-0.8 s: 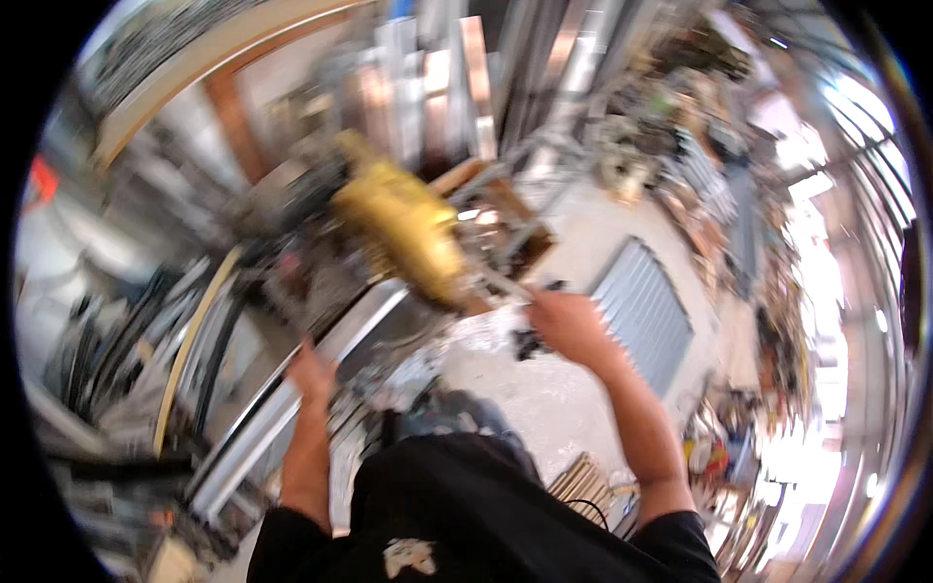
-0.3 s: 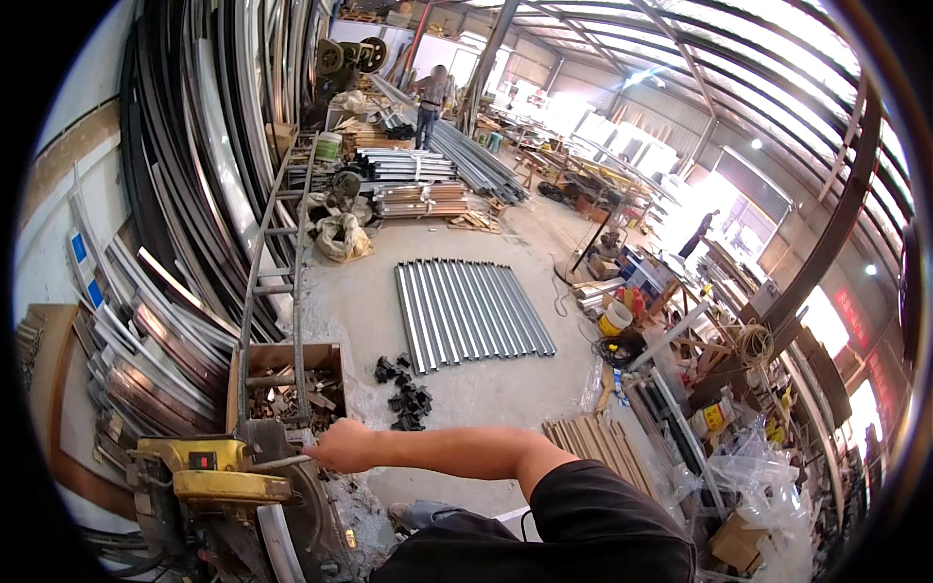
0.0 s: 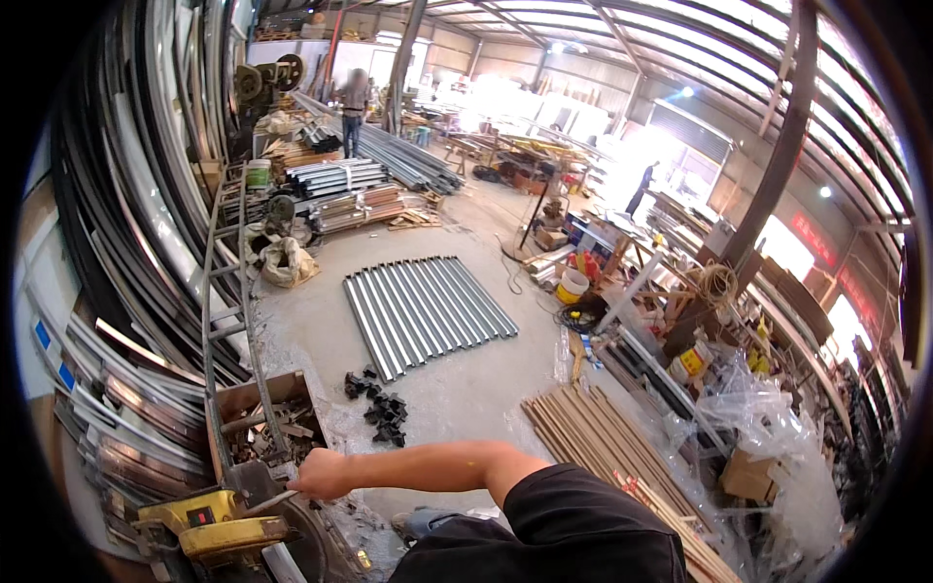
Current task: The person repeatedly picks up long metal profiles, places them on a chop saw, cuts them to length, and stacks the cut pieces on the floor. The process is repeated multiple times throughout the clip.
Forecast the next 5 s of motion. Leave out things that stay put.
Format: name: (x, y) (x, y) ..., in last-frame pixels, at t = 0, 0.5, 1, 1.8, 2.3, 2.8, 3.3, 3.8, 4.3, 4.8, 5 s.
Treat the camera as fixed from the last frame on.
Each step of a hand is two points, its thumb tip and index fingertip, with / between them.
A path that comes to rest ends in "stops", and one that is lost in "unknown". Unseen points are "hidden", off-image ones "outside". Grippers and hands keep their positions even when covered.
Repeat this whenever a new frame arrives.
long silver metal profile: (283, 567) (281, 556) hidden hidden hidden hidden hidden (302, 582) outside outside outside
yellow chop saw head with handle: (222, 529) (225, 526) (226, 524) (231, 523) (232, 523) (236, 524) (239, 528) (245, 531) (234, 533) (186, 537) (194, 527)
right hand: (307, 500)/(302, 486) (312, 497)/(311, 486) (317, 496)/(315, 485) (326, 497)/(325, 486) (327, 497)/(328, 487) (332, 498)/(334, 489) (340, 502)/(342, 492) (348, 506)/(352, 496) (343, 490)/(351, 478) (255, 489)/(256, 468) (213, 478)/(194, 475)

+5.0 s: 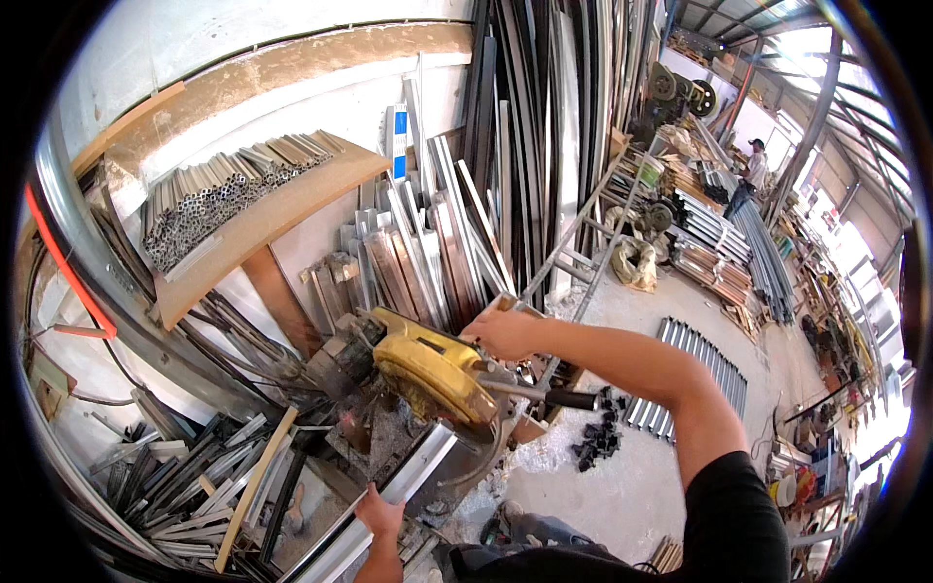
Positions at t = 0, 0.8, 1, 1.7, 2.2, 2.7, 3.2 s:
long silver metal profile: (375, 510) (353, 536) (355, 529) (468, 573) outside (702, 539) (748, 524)
left hand: (402, 505)/(367, 487) (390, 514)/(356, 496) (386, 512)/(354, 491) outside outside (704, 559)/(713, 562) (745, 480)/(742, 469)
right hand: (480, 358)/(463, 339) (465, 353)/(444, 336) (609, 411)/(608, 400) outside outside outside (741, 552)/(741, 551)

